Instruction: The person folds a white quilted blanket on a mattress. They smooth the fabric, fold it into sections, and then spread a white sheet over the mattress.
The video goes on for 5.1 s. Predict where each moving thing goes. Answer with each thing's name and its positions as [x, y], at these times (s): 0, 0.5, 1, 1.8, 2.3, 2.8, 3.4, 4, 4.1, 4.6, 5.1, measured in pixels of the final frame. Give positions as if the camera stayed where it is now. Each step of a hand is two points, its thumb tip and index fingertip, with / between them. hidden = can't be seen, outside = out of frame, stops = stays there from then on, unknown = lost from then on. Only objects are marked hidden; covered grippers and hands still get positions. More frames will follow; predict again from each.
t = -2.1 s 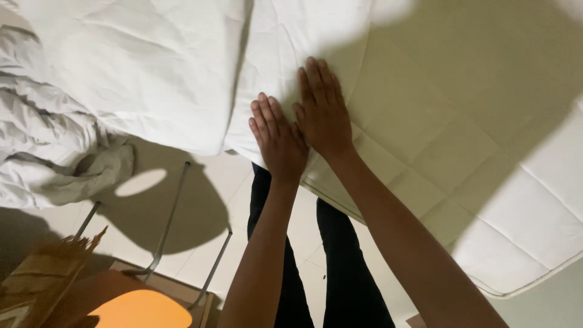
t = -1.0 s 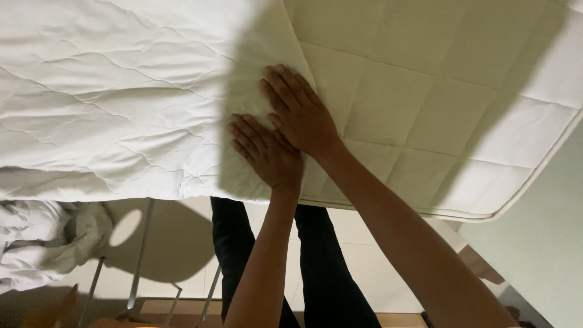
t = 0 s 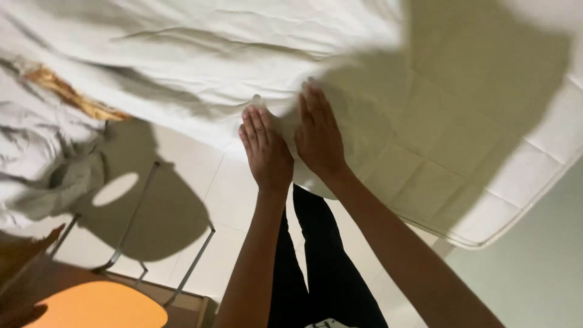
white quilted blanket: [219, 64] [254, 76] [266, 79] [301, 59] [276, 46] [280, 46] [321, 53] [403, 64] [407, 70] [419, 86] [411, 102]
left hand: [278, 134]/[259, 111] [277, 133]/[260, 110] [310, 119]/[295, 97] [368, 64]/[347, 43] [345, 104]/[321, 78] [346, 118]/[329, 90] [371, 134]/[359, 110] [450, 162]/[441, 141] [457, 166]/[448, 145] [479, 178]/[473, 158] [480, 209]/[476, 179]
right hand: [301, 127]/[302, 96] [300, 125]/[310, 93] [328, 112]/[342, 73] [383, 54]/[398, 7] [378, 94]/[395, 59] [368, 115]/[392, 85] [400, 130]/[421, 99] [472, 160]/[495, 134] [478, 165]/[501, 139] [503, 177]/[528, 156] [498, 195]/[521, 176]

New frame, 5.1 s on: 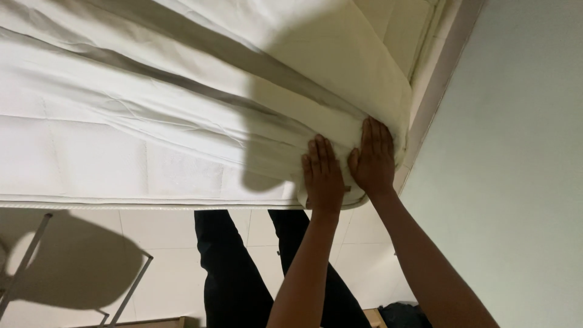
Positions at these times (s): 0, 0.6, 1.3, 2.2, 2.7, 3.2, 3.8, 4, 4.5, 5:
white quilted blanket: [210, 77] outside stops
left hand: [346, 170]/[324, 140] [297, 186]/[276, 156] outside unknown
right hand: [356, 150]/[369, 121] [325, 178]/[336, 148] unknown

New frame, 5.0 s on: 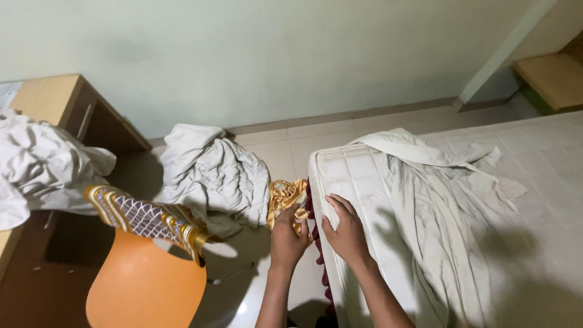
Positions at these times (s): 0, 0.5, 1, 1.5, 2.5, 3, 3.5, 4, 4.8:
left hand: [304, 219]/[297, 203] [283, 177]/[281, 163] [265, 154]/[263, 141] [265, 124]/[261, 111] [230, 77]/[228, 67] [230, 69]/[229, 60] [238, 51]/[237, 42] [278, 26]/[278, 18] [342, 19]/[347, 12]
right hand: [324, 217]/[328, 196] [300, 177]/[305, 159] [286, 157]/[291, 138] [285, 125]/[289, 108] [246, 79]/[250, 65] [240, 70]/[244, 58] [249, 56]/[252, 45] [284, 33]/[288, 23] [347, 22]/[359, 15]

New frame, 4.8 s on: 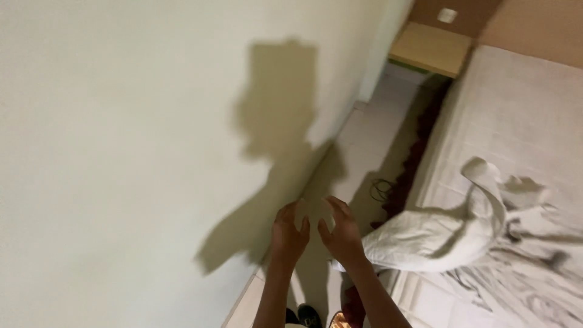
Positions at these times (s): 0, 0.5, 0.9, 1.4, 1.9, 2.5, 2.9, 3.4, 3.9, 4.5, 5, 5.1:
left hand: [307, 219]/[301, 201] [352, 211]/[353, 193] [370, 209]/[374, 189] [407, 226]/[418, 211] [442, 190]/[452, 176] [472, 180]/[488, 171] [473, 166]/[490, 160] [492, 166]/[509, 162] [536, 171]/[557, 167] [570, 176]/outside [556, 172]/[575, 174] [545, 175]/[561, 179]
right hand: [321, 222]/[327, 198] [365, 223]/[377, 199] [378, 223]/[397, 205] [418, 238]/[444, 228] [452, 197]/[477, 188] [473, 188]/[501, 185] [471, 191]/[501, 194] [498, 190]/[527, 194] [549, 194]/outside [570, 195]/outside [550, 193]/[577, 203] [539, 195]/[564, 206]

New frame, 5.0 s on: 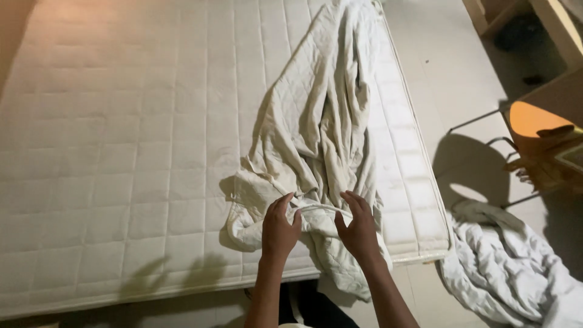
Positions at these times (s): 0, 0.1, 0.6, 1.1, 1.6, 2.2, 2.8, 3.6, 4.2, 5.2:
white quilted blanket: [319, 137] [319, 137] [319, 137] [319, 137] [314, 178] [312, 170] [311, 165] [312, 162] [295, 177] [288, 179]
left hand: [299, 210]/[291, 193] [298, 213]/[291, 196] [295, 202]/[289, 187] [295, 205]/[290, 194] [297, 212]/[290, 199] [287, 217]/[291, 212] [288, 238]/[291, 231] [256, 246]/[265, 231] [207, 264]/[213, 253] [188, 261]/[197, 245]
right hand: [338, 213]/[342, 192] [334, 216]/[338, 196] [320, 202]/[322, 185] [313, 203]/[314, 188] [310, 205]/[307, 193] [309, 210]/[306, 205] [311, 233]/[307, 226] [282, 241]/[280, 235] [227, 270]/[226, 264] [207, 261]/[206, 256]

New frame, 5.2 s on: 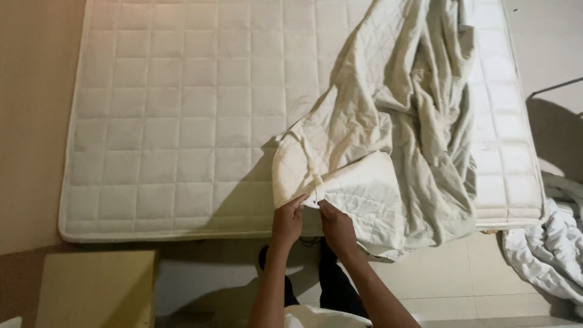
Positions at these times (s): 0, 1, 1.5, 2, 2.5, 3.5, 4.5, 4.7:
white quilted blanket: [396, 132] [361, 132] [374, 134] [369, 126] [339, 136] [258, 141] [324, 136] [324, 136]
left hand: [299, 208]/[306, 193] [240, 202]/[246, 189] [287, 200]/[294, 186] [268, 194]/[279, 179] [222, 199]/[232, 184] [107, 203]/[111, 192] [288, 185]/[292, 171] [292, 184]/[296, 170]
right hand: [321, 209]/[319, 205] [262, 208]/[261, 198] [307, 209]/[309, 196] [290, 202]/[291, 191] [240, 204]/[240, 195] [133, 209]/[132, 194] [314, 206]/[328, 191] [318, 201]/[332, 184]

